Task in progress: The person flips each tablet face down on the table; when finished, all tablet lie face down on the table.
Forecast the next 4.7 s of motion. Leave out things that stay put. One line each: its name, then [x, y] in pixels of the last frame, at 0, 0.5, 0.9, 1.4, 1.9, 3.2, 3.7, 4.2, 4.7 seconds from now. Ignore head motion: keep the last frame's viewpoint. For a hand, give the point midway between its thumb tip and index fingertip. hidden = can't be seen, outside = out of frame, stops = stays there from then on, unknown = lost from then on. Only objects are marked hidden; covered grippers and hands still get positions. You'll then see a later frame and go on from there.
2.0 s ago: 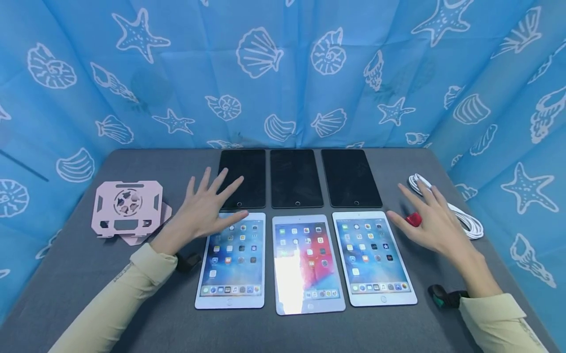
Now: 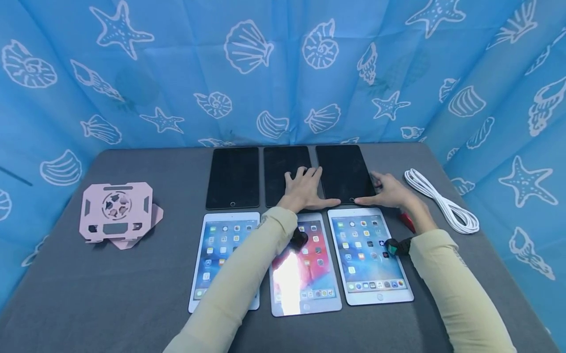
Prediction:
dark gray tablet: [346, 174] [345, 173] [345, 173] [347, 169] [349, 162] [342, 159] [336, 160] [329, 160] [327, 162]
right hand: [369, 185] [370, 188] [371, 188] [371, 181] [373, 169] [357, 175] [350, 186] [345, 190] [343, 190]

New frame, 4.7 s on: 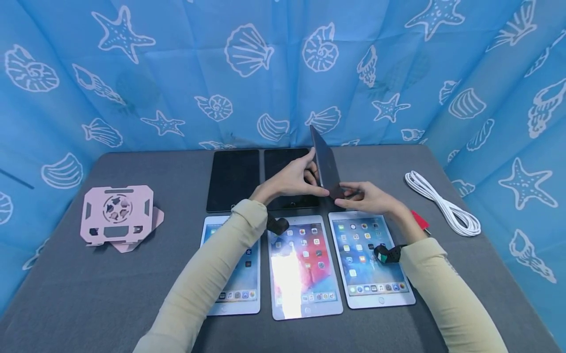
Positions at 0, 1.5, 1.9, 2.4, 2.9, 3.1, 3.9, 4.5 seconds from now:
dark gray tablet: [327, 164] [346, 176] stops
left hand: [327, 167] [336, 187] [335, 189] [335, 188] [334, 188] [334, 189] [317, 180] [279, 181]
right hand: [344, 192] [371, 194] [370, 193] [370, 192] [369, 192] [369, 192] [341, 183] [321, 185]

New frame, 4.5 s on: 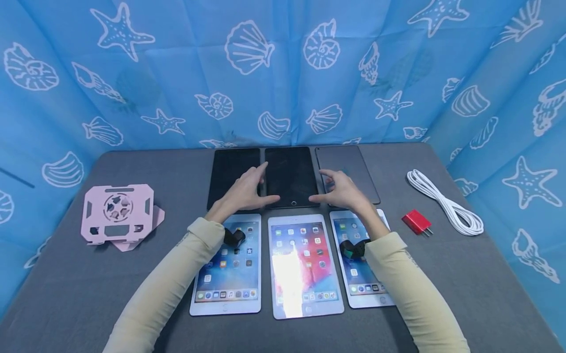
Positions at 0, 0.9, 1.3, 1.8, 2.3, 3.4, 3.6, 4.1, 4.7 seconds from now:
dark gray tablet: [291, 176] [291, 176] [291, 176] [290, 176] [292, 174] [297, 170] [300, 168] [306, 165] [312, 163]
left hand: [279, 180] [279, 190] [279, 190] [279, 190] [278, 190] [287, 190] [290, 190] [300, 191] [308, 191]
right hand: [322, 183] [318, 191] [317, 191] [318, 191] [318, 187] [320, 178] [323, 177] [327, 171] [330, 168]

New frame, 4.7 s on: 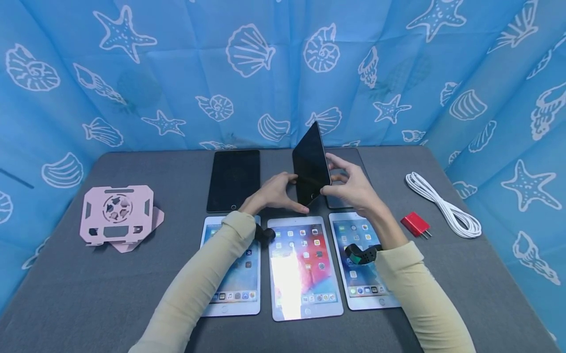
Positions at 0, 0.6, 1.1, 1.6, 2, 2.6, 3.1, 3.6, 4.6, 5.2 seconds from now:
dark gray tablet: [311, 165] [313, 163] [313, 163] [305, 161] [300, 161] [294, 165] [290, 168] [290, 171] [292, 175] [292, 177]
left hand: [308, 193] [315, 194] [311, 165] [311, 164] [306, 166] [292, 170] [284, 173] [280, 177] [278, 185] [278, 191]
right hand: [329, 170] [326, 170] [324, 170] [314, 180] [314, 189] [311, 194] [309, 197] [311, 196] [316, 197] [317, 197]

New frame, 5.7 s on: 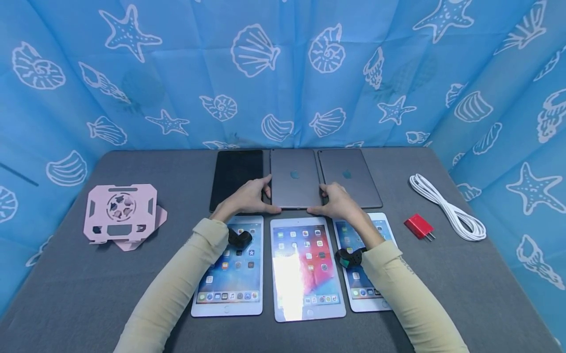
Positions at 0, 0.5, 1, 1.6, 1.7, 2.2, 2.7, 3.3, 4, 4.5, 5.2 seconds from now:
left hand: [282, 192] [280, 192] [281, 193] [283, 193] [283, 194] [257, 190] [229, 189] stops
right hand: [320, 197] [321, 197] [321, 197] [309, 193] [305, 193] [281, 190] [266, 195] [264, 199] [264, 197] [264, 196] [265, 187]

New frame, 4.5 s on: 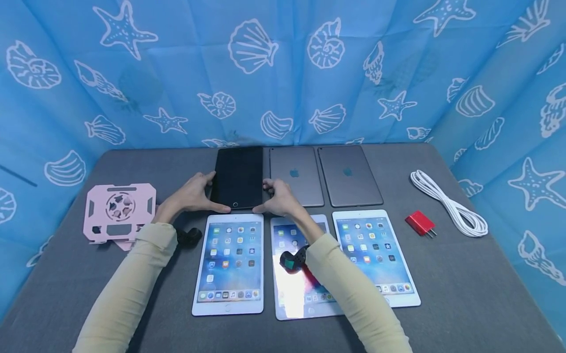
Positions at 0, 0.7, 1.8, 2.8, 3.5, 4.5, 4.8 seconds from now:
dark gray tablet: [237, 177] [240, 173] [254, 166] [264, 161] [261, 161] [254, 163] [251, 163]
left hand: [226, 189] [230, 189] [249, 188] [265, 190] [261, 175] [255, 169] [249, 170]
right hand: [263, 195] [264, 185] [269, 176] [270, 174] [265, 175] [261, 187] [260, 192]

